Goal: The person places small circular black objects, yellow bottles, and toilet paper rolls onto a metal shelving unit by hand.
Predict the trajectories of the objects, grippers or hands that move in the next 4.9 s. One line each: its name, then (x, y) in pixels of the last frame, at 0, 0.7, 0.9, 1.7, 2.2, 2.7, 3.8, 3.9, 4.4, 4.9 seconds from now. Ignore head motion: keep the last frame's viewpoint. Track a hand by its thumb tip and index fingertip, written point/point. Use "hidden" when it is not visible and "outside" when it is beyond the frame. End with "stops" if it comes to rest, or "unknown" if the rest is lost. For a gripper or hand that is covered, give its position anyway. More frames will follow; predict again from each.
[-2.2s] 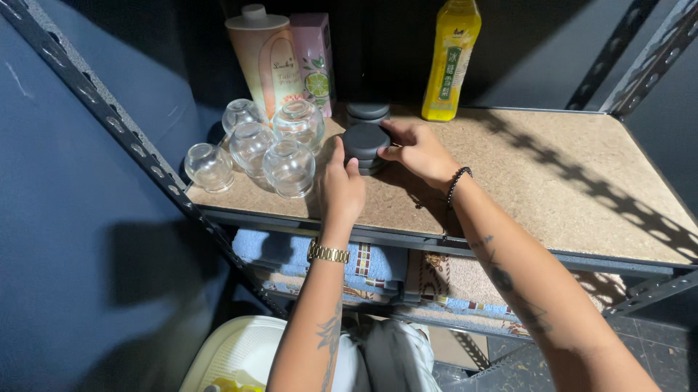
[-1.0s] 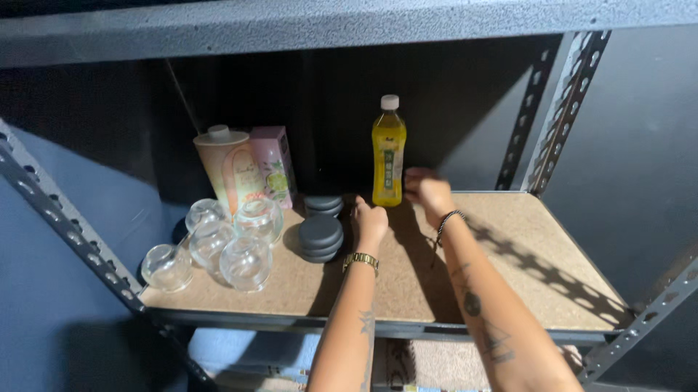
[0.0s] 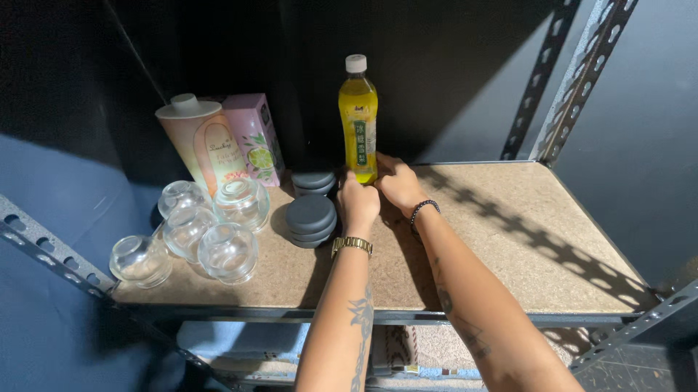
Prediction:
yellow drink bottle: hidden hidden outside outside outside outside (398, 196) (396, 184) (375, 145) (370, 136)
left hand: (363, 188)/(354, 171) (350, 274)/(343, 237) (239, 391)/(238, 356) outside outside outside/(160, 390) (386, 242)/(369, 214) (384, 240)/(369, 211) (385, 221)/(349, 181) (390, 216)/(345, 176)
right hand: (362, 183)/(363, 153) (391, 171)/(392, 141) (331, 276)/(324, 249) outside outside outside/(217, 365) (391, 232)/(401, 207) (393, 223)/(399, 211) (374, 189)/(379, 186) (373, 183)/(382, 171)

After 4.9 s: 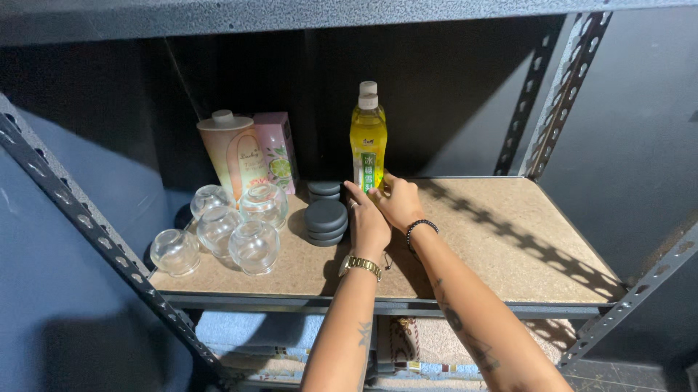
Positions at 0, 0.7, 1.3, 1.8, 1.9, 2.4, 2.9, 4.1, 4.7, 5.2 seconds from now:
yellow drink bottle: outside outside outside outside outside outside outside (377, 200) (379, 181) (371, 177)
left hand: (384, 219)/(345, 184) (382, 227)/(350, 191) (342, 357)/(338, 348) outside outside outside outside (379, 227)/(359, 195) (370, 248)/(354, 207) (370, 250)/(352, 202)
right hand: (370, 190)/(377, 181) (376, 199)/(377, 194) (337, 301)/(335, 291) outside outside outside outside (389, 206)/(402, 160) (379, 229)/(384, 221) (374, 224)/(377, 215)

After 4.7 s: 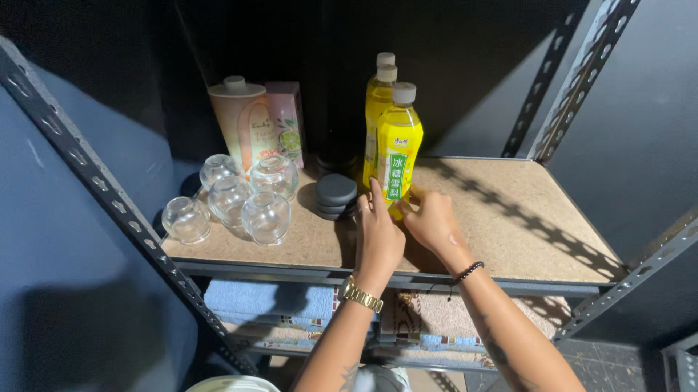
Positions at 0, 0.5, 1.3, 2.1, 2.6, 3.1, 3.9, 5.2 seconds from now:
yellow drink bottle: (398, 154) (388, 150) (386, 147) (381, 166) stops
yellow drink bottle: outside outside outside outside outside outside outside (448, 153)
left hand: (387, 220)/(373, 179) (387, 222)/(370, 174) (392, 220)/(370, 174) (320, 283)/(319, 268) outside outside outside/(213, 382) (451, 229)/(429, 184)
right hand: (394, 203)/(399, 195) (390, 197)/(392, 189) (387, 195)/(390, 185) (367, 238)/(365, 243) outside outside outside/(240, 358) (440, 187)/(448, 160)

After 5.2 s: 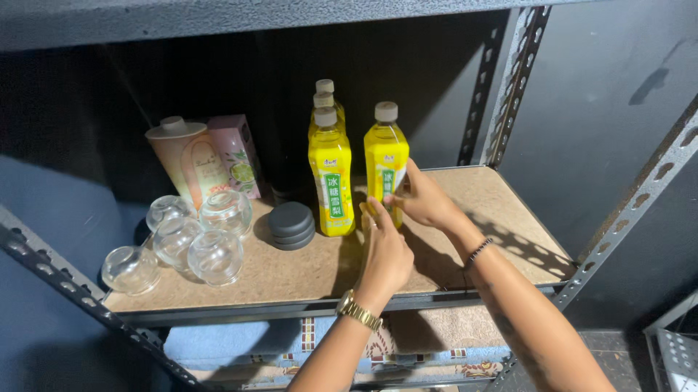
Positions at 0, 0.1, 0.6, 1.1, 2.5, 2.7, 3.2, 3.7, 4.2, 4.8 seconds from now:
yellow drink bottle: (386, 166) (384, 152) (365, 134) (363, 131) hidden hidden hidden hidden hidden hidden
yellow drink bottle: outside outside outside outside outside outside outside outside outside (213, 374)
left hand: (394, 241)/(370, 198) (399, 236)/(375, 196) (411, 204)/(375, 183) (413, 201)/(373, 180) outside outside outside outside outside outside/(150, 391)
right hand: (385, 200)/(391, 172) (382, 187)/(393, 170) (362, 160)/(374, 138) (359, 157)/(373, 134) outside outside outside outside outside outside

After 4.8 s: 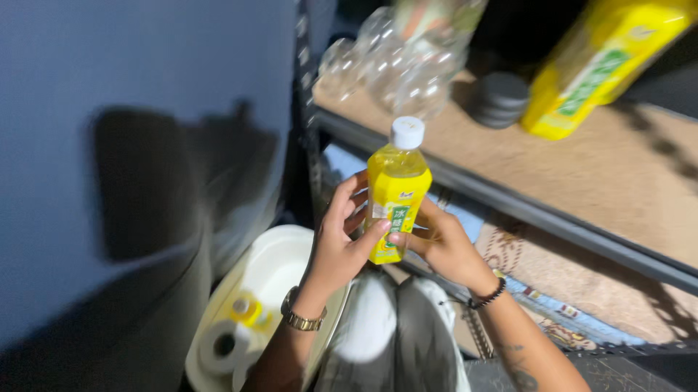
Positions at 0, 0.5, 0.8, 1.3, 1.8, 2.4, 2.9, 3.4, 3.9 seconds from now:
yellow drink bottle: (397, 194) outside outside outside outside outside outside outside outside
left hand: (392, 224)/(366, 176) (652, 174)/(642, 124) (649, 206)/(658, 149) (671, 198)/(680, 133) (638, 175)/(635, 117) (642, 162)/(636, 121) (634, 164)/(630, 124) (638, 219)/(625, 197) (280, 304)/(267, 286)
right hand: (389, 239)/(390, 205) (645, 172)/(664, 143) (676, 167)/outside (674, 124)/(676, 118) (639, 95)/(641, 101) (634, 89)/(639, 93) (633, 92)/(645, 90) (683, 137)/(679, 112) (399, 245)/(378, 250)

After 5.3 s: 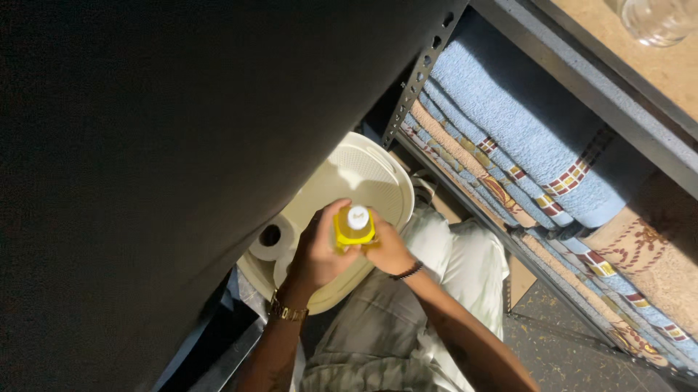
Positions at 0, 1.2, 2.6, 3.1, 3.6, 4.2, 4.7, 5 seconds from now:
yellow drink bottle: (354, 226) outside outside outside outside hidden hidden hidden
white toilet paper roll: (286, 272) (286, 272) (286, 272) (286, 272) (286, 272) (303, 272) (309, 272) (315, 267)
left hand: (358, 246)/(350, 206) outside outside outside (513, 229)/(513, 195) (300, 267)/(280, 259) (313, 263)/(285, 254) (315, 261)/(293, 249)
right hand: (359, 247)/(353, 214) outside outside outside outside (330, 260)/(334, 250) (318, 249)/(324, 253) (338, 246)/(336, 250)

